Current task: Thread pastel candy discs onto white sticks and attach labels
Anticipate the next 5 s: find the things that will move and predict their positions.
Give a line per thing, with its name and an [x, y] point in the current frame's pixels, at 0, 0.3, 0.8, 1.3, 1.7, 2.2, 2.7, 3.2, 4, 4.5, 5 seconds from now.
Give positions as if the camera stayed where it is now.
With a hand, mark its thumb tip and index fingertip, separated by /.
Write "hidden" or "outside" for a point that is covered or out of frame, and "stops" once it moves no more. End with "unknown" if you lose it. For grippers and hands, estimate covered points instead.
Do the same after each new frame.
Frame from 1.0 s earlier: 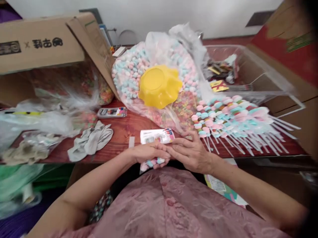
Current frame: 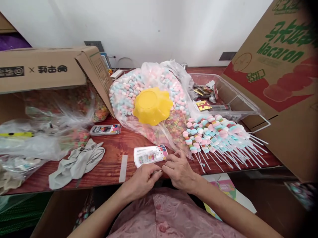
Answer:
wrapped pastel candy skewer: [155, 172] [156, 170] [175, 168] [179, 154] [152, 163] [154, 174] [165, 174] [155, 170] [151, 171] [160, 176] [158, 176]
gold twist tie: hidden hidden hidden hidden hidden hidden hidden [167, 160] [164, 161] [165, 164] [165, 167]
left hand: [161, 172]/[158, 181] [156, 169]/[154, 178] [183, 160]/[182, 162] [186, 144]/[185, 145] [160, 153]/[160, 157] [160, 165]/[160, 170] [173, 165]/[174, 168] [161, 160]/[161, 164] [157, 161]/[159, 164] [164, 165]/[168, 168] [164, 171]/[165, 176]
right hand: [166, 168]/[166, 173] [175, 169]/[170, 165] [192, 158]/[193, 155] [191, 164]/[189, 166] [188, 161]/[187, 163] [184, 161]/[184, 165] [183, 160]/[179, 160] [171, 159]/[165, 159] [167, 160]/[164, 159] [172, 159]/[166, 162] [170, 164]/[167, 163]

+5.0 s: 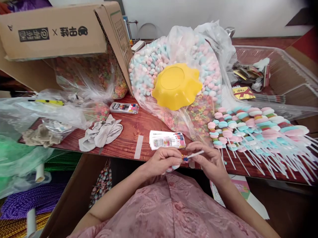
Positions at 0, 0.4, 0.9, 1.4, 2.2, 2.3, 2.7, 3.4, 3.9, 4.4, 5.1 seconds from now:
wrapped pastel candy skewer: [176, 164] [184, 172] [181, 169] [175, 160] [172, 158] [174, 159] [166, 173] [163, 179] [178, 154] [193, 141] [164, 164]
gold twist tie: [184, 157] [183, 164] [181, 162] [175, 149] [175, 149] [177, 149] [177, 162] hidden hidden hidden [163, 147]
left hand: [184, 161]/[183, 166] [181, 172]/[184, 178] [178, 168]/[180, 175] [179, 155]/[178, 162] [178, 151]/[175, 158] [180, 152]/[178, 160] [180, 169]/[177, 171] [176, 189]/[176, 185] [181, 166]/[178, 162] [181, 139]/[181, 124] [165, 159]/[164, 163]
right hand: [191, 155]/[187, 153] [185, 162]/[184, 166] [186, 156]/[187, 163] [182, 156]/[174, 152] [181, 158]/[180, 160] [181, 157]/[181, 161] [187, 169]/[180, 173] [182, 185]/[179, 186] [192, 162]/[188, 168] [187, 150]/[183, 152] [168, 150]/[167, 153]

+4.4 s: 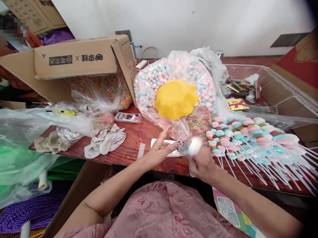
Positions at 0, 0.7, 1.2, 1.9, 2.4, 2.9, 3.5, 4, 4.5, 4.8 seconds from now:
wrapped pastel candy skewer: [191, 147] [164, 169] [102, 182] hidden hidden hidden hidden hidden hidden hidden
gold twist tie: hidden [163, 153] [109, 181] hidden hidden hidden hidden hidden hidden hidden
pastel candy skewer: hidden hidden hidden hidden hidden hidden [190, 155] [185, 156] [182, 160] [177, 160]
printed clear candy wrapper: [171, 148] [171, 148] [171, 148] [171, 148] [170, 145] [168, 148] [169, 148] [167, 153] [173, 159] [173, 161]
left hand: [179, 144]/[180, 132] [165, 165]/[164, 168] [106, 182]/[105, 186] [169, 152]/[171, 157] [168, 148]/[170, 153] [169, 150]/[167, 152] [170, 153]/[169, 156] [173, 157]/[175, 150] [184, 171]/[179, 160] [182, 168]/[178, 163]
right hand: [185, 155]/[181, 158] [168, 156]/[167, 159] [157, 175]/[156, 173] [264, 152]/[262, 150] [269, 153]/[273, 154] unknown

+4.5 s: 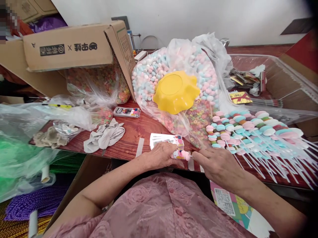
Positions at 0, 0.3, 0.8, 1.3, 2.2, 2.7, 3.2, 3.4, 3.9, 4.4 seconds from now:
pastel candy skewer: [181, 155] [176, 155] [177, 154] [176, 157] [175, 154] [173, 159] [171, 162] [171, 161] [170, 159] [170, 162]
printed clear candy wrapper: [171, 154] [172, 156] [173, 154] [171, 157] [172, 155] [171, 160] [169, 162] [169, 162] [168, 161] [169, 164]
left hand: [182, 165]/[178, 155] [181, 162]/[177, 158] [174, 156]/[173, 153] [178, 163]/[173, 155] [172, 164]/[169, 159] [177, 168]/[173, 161] [173, 174]/[169, 166] [171, 177]/[167, 168] [178, 176]/[170, 167] [179, 180]/[180, 166]
right hand: [205, 157]/[197, 161] [188, 156]/[184, 159] [194, 157]/[191, 161] [190, 159]/[190, 163] [194, 151]/[190, 155] [190, 156]/[188, 161] [186, 150]/[187, 156] unknown

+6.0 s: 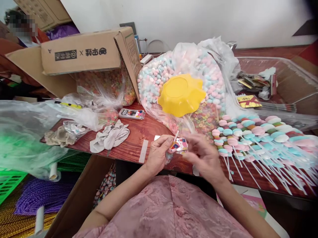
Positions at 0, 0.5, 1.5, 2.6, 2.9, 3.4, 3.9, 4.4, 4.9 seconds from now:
pastel candy skewer: [169, 153] [175, 162] [176, 164] [178, 183] [191, 175] [187, 188] [174, 165] [165, 159] [172, 163]
printed clear candy wrapper: [169, 155] [175, 165] [175, 168] [176, 184] [192, 175] [185, 189] [173, 175] [162, 162] [170, 166]
left hand: [173, 139]/[176, 142] [177, 147]/[181, 142] [183, 149]/[180, 156] [196, 187]/[182, 188] [195, 181]/[193, 181] unknown
right hand: [183, 152]/[181, 145] [182, 150]/[182, 146] [184, 144]/[186, 148] [195, 178]/[193, 180] [192, 176]/[192, 178] [205, 187]/[201, 191] [203, 165]/[199, 164] [212, 159]/[209, 161] [203, 158]/[201, 163]

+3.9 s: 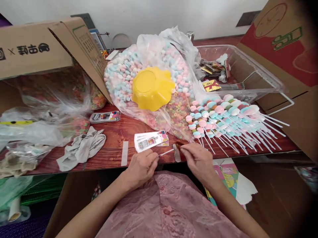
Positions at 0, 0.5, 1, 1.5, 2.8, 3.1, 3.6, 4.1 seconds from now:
pastel candy skewer: [155, 159] [144, 156] [152, 158] [155, 156] [157, 153] [164, 156] [181, 169] [173, 163]
printed clear candy wrapper: [154, 169] [142, 160] [150, 162] [152, 160] [155, 158] [162, 159] [179, 172] [172, 167]
gold twist tie: hidden hidden hidden [178, 145] [171, 145] [179, 145] [185, 149] [184, 149]
left hand: [157, 159]/[157, 165] [151, 149]/[150, 153] [157, 152]/[155, 158] [162, 150]/[161, 154] [165, 145]/[166, 146] [170, 146]/[167, 146] [189, 162]/[184, 158] [177, 156]/[174, 153]
right hand: [181, 151]/[178, 151] [190, 144]/[188, 146] [181, 145]/[181, 150] [184, 145]/[179, 148] [174, 145]/[175, 149] [177, 155]/[174, 159] [185, 167]/[184, 170] [179, 164]/[178, 163]

